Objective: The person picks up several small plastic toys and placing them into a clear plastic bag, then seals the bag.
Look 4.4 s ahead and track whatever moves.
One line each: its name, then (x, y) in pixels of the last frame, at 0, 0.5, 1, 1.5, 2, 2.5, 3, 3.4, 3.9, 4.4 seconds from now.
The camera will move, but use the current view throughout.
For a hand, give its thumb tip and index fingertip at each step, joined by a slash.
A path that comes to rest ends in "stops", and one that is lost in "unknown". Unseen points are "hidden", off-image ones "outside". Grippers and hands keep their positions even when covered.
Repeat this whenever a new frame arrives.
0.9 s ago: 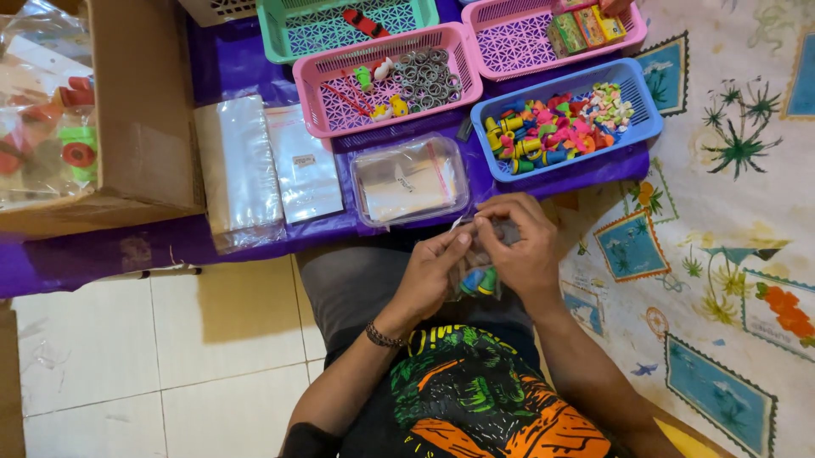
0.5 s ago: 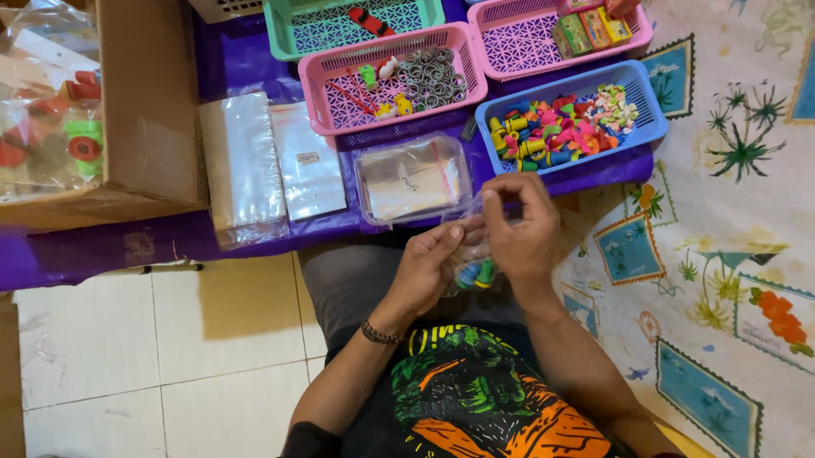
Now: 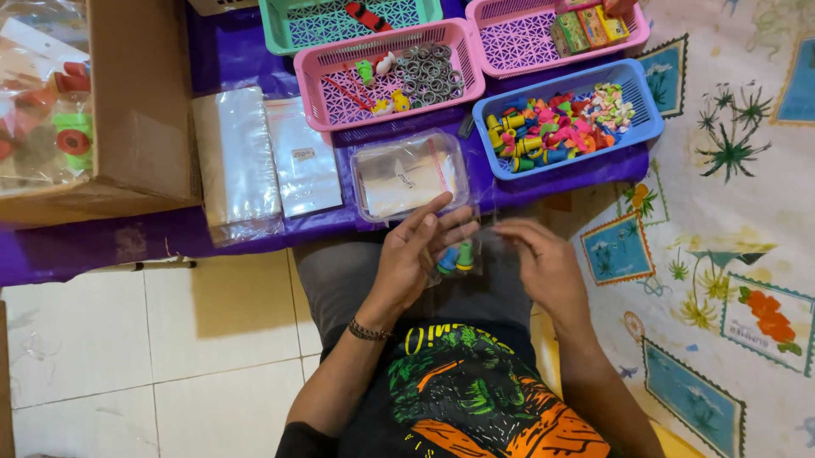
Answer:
clear plastic bag with small toys: (453, 244) (453, 247) (453, 247) (454, 247) (454, 248) (454, 249) (465, 258) (474, 254) stops
left hand: (432, 218)/(447, 196) (429, 220)/(447, 200) (430, 220)/(450, 200) (432, 220)/(451, 198) (430, 220)/(450, 200) (431, 220)/(451, 201) (449, 231)/(468, 211) (448, 230)/(467, 211) (448, 229)/(457, 216) (448, 226)/(461, 215)
right hand: (516, 238)/(494, 227) (495, 241)/(489, 246) (500, 245)/(495, 232) (562, 213)/(513, 229) (560, 216)/(520, 241) (514, 238)/(526, 215) (487, 235)/(489, 222) (506, 224)/(506, 217) (511, 224)/(511, 215) (512, 221)/(513, 214)

